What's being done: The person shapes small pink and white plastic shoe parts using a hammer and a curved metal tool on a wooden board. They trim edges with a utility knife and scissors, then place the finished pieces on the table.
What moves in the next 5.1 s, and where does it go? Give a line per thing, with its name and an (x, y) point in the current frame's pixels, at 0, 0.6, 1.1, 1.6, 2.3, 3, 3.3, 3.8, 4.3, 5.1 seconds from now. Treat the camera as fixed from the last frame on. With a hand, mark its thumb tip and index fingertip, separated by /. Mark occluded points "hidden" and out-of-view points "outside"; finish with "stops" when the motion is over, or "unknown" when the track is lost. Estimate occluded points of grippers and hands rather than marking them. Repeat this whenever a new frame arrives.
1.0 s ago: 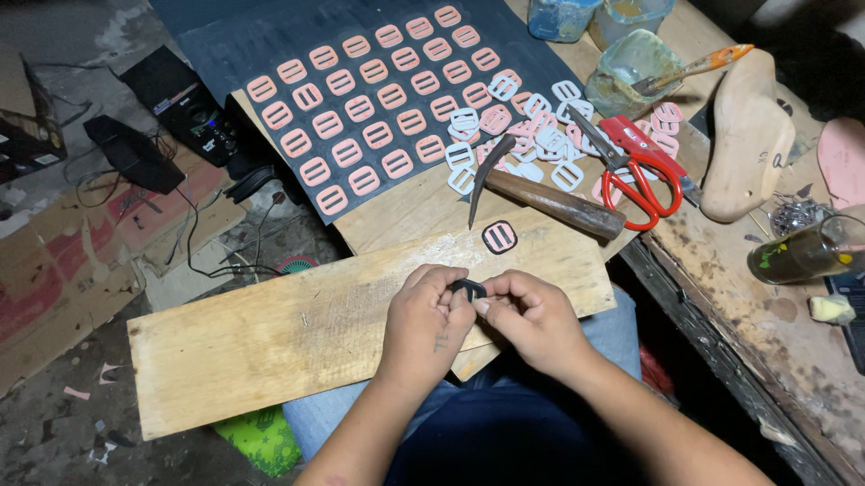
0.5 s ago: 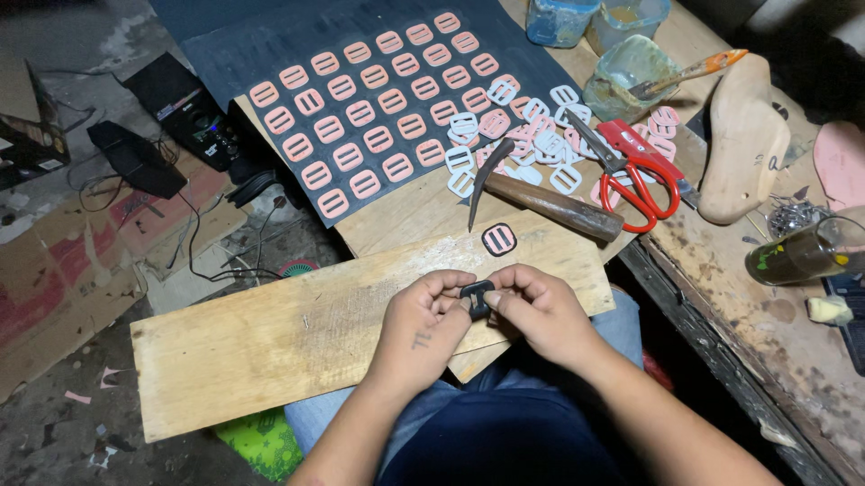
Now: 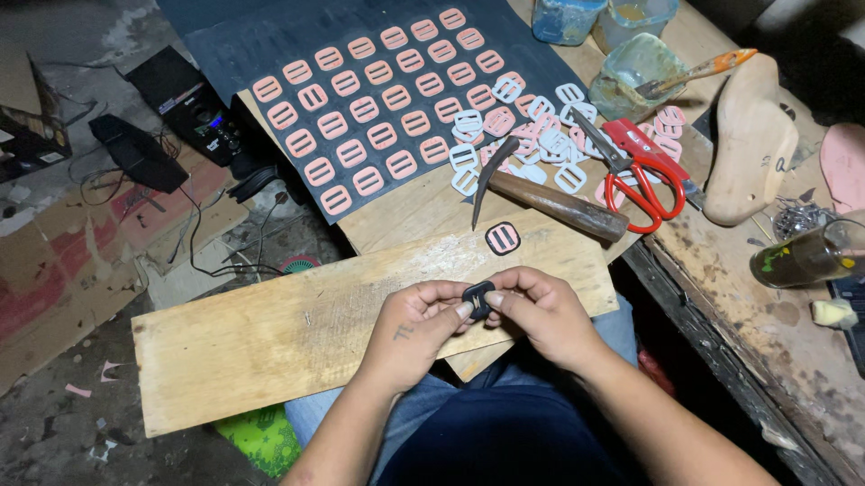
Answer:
black-wrapped pink buckle: (478, 300) (430, 264) (433, 261) (433, 264) (430, 264) (448, 272) (462, 277) (457, 279) (476, 292) (468, 291)
wooden-handled cobbler's hammer: (541, 198) (535, 182) (505, 268) (506, 274) (485, 280) (551, 328) (541, 330) (544, 327) (533, 336) (532, 326)
left hand: (468, 305)/(478, 292) (433, 288)/(431, 274) (435, 285)/(433, 272) (437, 285)/(423, 264) (436, 288)/(412, 257) (443, 274)/(442, 247) (460, 283)/(462, 258) (447, 283)/(454, 257) (461, 294)/(468, 278) (460, 296)/(467, 281)
right hand: (493, 297)/(484, 289) (537, 206)/(543, 172) (499, 288)/(496, 258) (502, 297)/(500, 268) (488, 298)/(483, 265) (514, 342)/(512, 316) (506, 347)/(500, 321) (511, 341)/(509, 317) (501, 346)/(495, 326) (500, 340)/(495, 319)

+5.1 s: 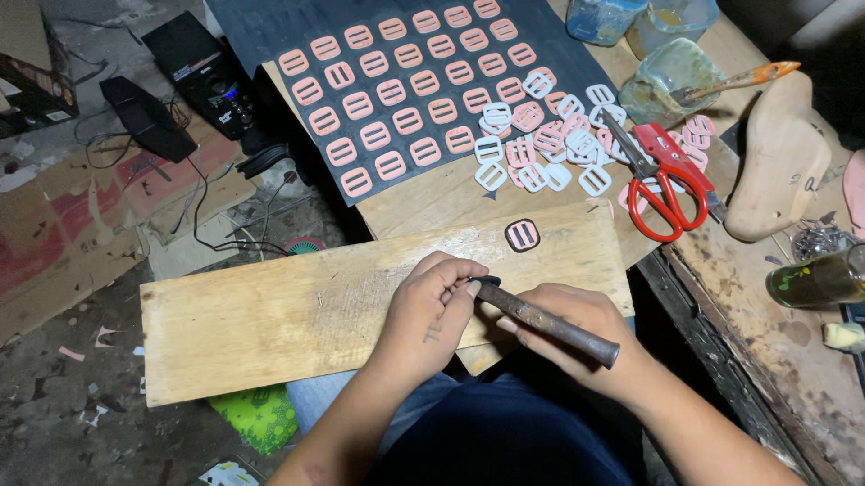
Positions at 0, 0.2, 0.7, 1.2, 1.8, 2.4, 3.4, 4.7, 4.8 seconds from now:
black-wrapped pink buckle: (482, 285) (489, 286) (482, 284) (486, 291) (451, 270) (453, 278) (456, 276) (452, 272) (451, 271)
wooden-handled cobbler's hammer: (547, 325) (554, 335) (548, 336) (556, 337) (570, 296) (517, 291) (526, 304) (513, 276) (508, 290)
left hand: (474, 290)/(482, 275) (480, 288)/(485, 272) (468, 286)/(482, 269) (484, 292)/(493, 282) (448, 285)/(452, 266) (458, 301)/(448, 276) (455, 298)/(441, 267) (453, 299)/(453, 288) (450, 299)/(450, 290)
right hand: (512, 337)/(509, 315) (512, 341)/(507, 314) (515, 345)/(510, 323) (514, 345)/(511, 317) (534, 313)/(539, 284) (494, 296)/(475, 263) (507, 312)/(480, 275) (477, 290)/(466, 261) (481, 295)/(462, 262)

